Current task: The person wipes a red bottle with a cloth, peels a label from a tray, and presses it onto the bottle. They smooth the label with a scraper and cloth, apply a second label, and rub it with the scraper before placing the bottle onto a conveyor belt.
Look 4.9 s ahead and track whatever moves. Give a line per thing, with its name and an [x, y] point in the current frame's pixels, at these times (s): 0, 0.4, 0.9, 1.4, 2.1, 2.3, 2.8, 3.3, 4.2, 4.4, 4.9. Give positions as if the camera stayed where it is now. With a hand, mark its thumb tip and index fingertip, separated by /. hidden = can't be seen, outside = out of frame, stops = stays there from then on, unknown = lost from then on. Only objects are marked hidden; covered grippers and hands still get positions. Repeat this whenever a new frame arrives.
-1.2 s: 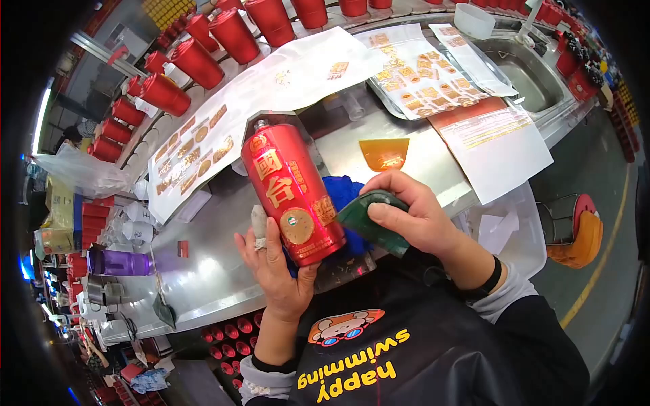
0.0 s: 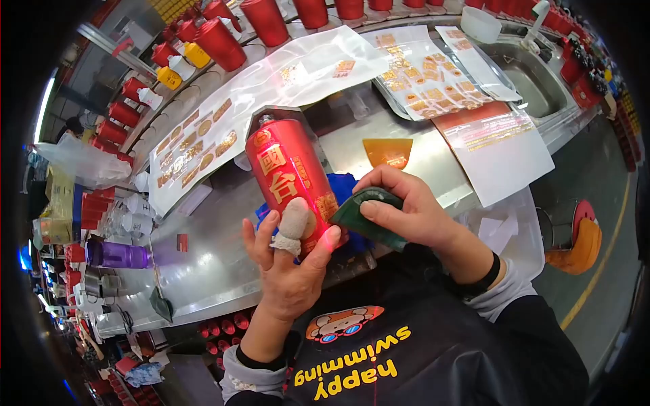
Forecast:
red bottle with gold labels: [291, 183] [293, 187] [291, 187] [286, 189] [286, 189] [290, 189] [285, 188] [288, 188] [286, 190] [283, 192] [282, 193]
dark green scraper: [366, 216] [336, 186] [326, 204] [322, 211] [290, 210] [302, 207] [295, 234] [290, 236] [343, 205] [325, 212] [341, 196]
left hand: [322, 251]/[327, 230] [314, 259]/[285, 230] [304, 258]/[273, 230] [314, 259]/[284, 232] [316, 253]/[254, 214] [321, 248]/[263, 209] [304, 259]/[267, 207] [316, 256]/[264, 209] stops
right hand: [362, 208]/[357, 193] [335, 209]/[332, 189] [327, 218]/[321, 200] [325, 226]/[317, 205] [319, 221]/[296, 209] [323, 241]/[302, 232] [322, 252]/[297, 245] [318, 255]/[298, 246] [335, 189]/[345, 184] [313, 198]/[329, 190] [327, 176]/[338, 172]

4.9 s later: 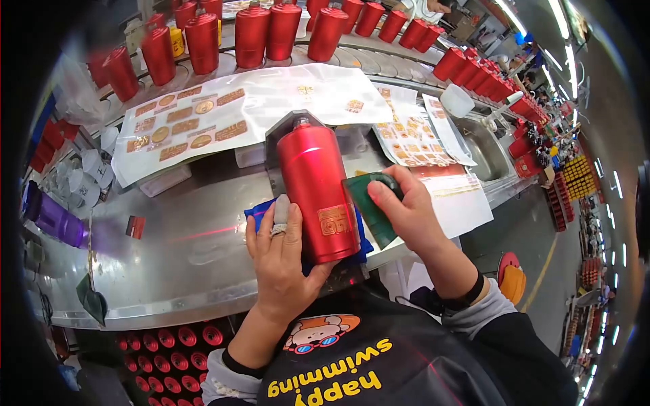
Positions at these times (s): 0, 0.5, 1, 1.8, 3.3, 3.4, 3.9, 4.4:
red bottle with gold labels: [318, 192] [315, 190] [318, 188] [321, 190] [333, 185] [330, 188] [323, 190] [330, 190]
dark green scraper: [372, 206] [341, 216] [353, 215] [361, 217] [365, 208] [366, 208] [373, 262] [375, 175]
left hand: [336, 256]/[294, 203] [337, 257]/[294, 206] [339, 251]/[330, 212] [343, 257]/[308, 208] [355, 261]/[346, 211] [346, 253]/[326, 199] [339, 254]/[289, 204] [339, 257]/[317, 206]
right hand: [367, 187]/[370, 186] [339, 205]/[346, 197] [352, 204]/[355, 199] [359, 205]/[361, 197] [366, 197]/[361, 190] [363, 197]/[359, 188] [374, 257]/[380, 244] [368, 189]/[369, 177]

